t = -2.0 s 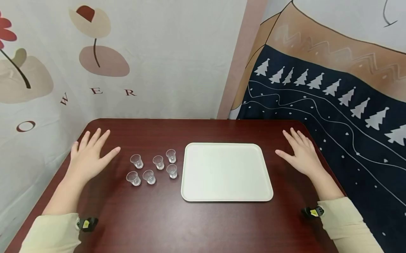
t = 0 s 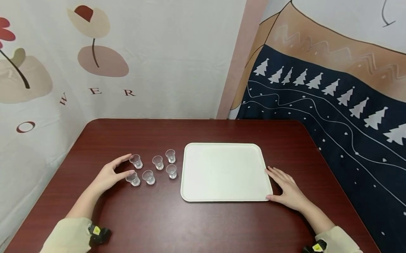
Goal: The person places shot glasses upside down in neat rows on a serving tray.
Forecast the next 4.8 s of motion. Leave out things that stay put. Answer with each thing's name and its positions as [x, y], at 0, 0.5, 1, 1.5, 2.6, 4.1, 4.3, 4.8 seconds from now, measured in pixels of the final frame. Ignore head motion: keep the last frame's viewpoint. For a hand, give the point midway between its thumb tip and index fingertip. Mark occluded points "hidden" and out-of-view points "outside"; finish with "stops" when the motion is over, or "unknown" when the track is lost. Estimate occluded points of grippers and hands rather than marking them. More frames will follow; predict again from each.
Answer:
clear shot glass: [136, 161] [136, 161] [136, 162] [137, 162] [122, 152] [185, 154] [191, 154] [210, 157]
left hand: [126, 163] [129, 165] [131, 165] [131, 166] [117, 156] [176, 158] [183, 157] [202, 156]

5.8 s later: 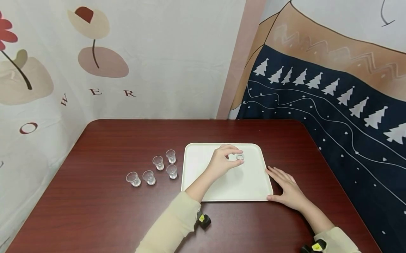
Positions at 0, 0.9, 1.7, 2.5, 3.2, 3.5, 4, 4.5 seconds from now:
clear shot glass: [240, 159] [255, 160] [257, 162] stops
left hand: [238, 157] [255, 157] [257, 160] [247, 155] [220, 156] [200, 160] [159, 171] [129, 174]

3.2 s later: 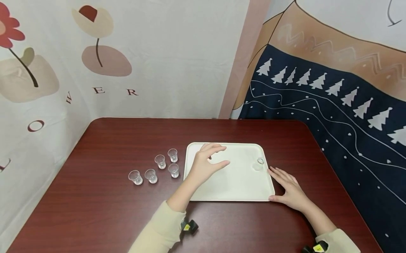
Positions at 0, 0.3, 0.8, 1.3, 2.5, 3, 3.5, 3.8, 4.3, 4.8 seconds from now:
clear shot glass: [135, 177] [135, 177] [135, 177] [135, 177] [135, 180] [133, 178] [136, 173] [144, 169] [171, 160] [194, 157]
left hand: [222, 155] [202, 160] [161, 170] [132, 172] [133, 182] [130, 182] [133, 177] [141, 174] [164, 165] [186, 159]

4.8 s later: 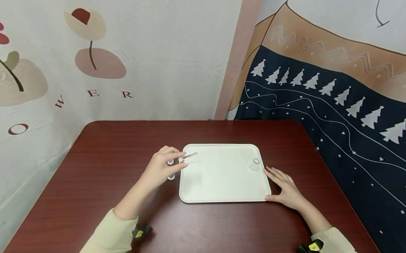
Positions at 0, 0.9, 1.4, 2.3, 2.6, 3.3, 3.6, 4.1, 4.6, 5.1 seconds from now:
clear shot glass: [188, 158] [222, 160] [236, 162] [243, 162] stops
left hand: [181, 160] [220, 158] [235, 160] [243, 160] [243, 161] [232, 157] [219, 157] [192, 160] [158, 166] [142, 172]

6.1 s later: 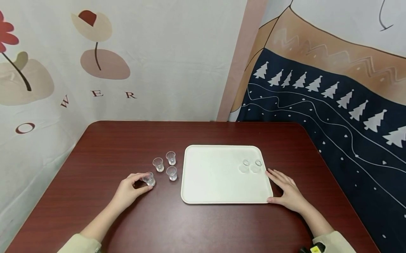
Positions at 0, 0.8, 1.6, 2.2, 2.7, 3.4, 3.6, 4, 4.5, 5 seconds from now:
clear shot glass: [148, 179] [146, 177] [173, 168] [192, 158] [209, 158] [230, 161] [232, 163] stops
left hand: [145, 182] [143, 182] [165, 173] [183, 159] [206, 155] [228, 158] [230, 159] [231, 161] [230, 161] [221, 156]

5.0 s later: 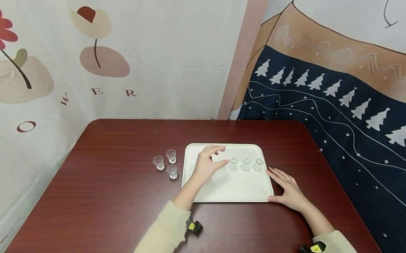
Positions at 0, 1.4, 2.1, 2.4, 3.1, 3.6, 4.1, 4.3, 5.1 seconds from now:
clear shot glass: [173, 171] [173, 171] [172, 172] [172, 173] [172, 175] [182, 169] [190, 165] [199, 163] [219, 161]
left hand: [222, 154] [166, 171] [168, 175] [167, 178] [167, 180] [175, 173] [186, 165] [194, 160] [215, 158]

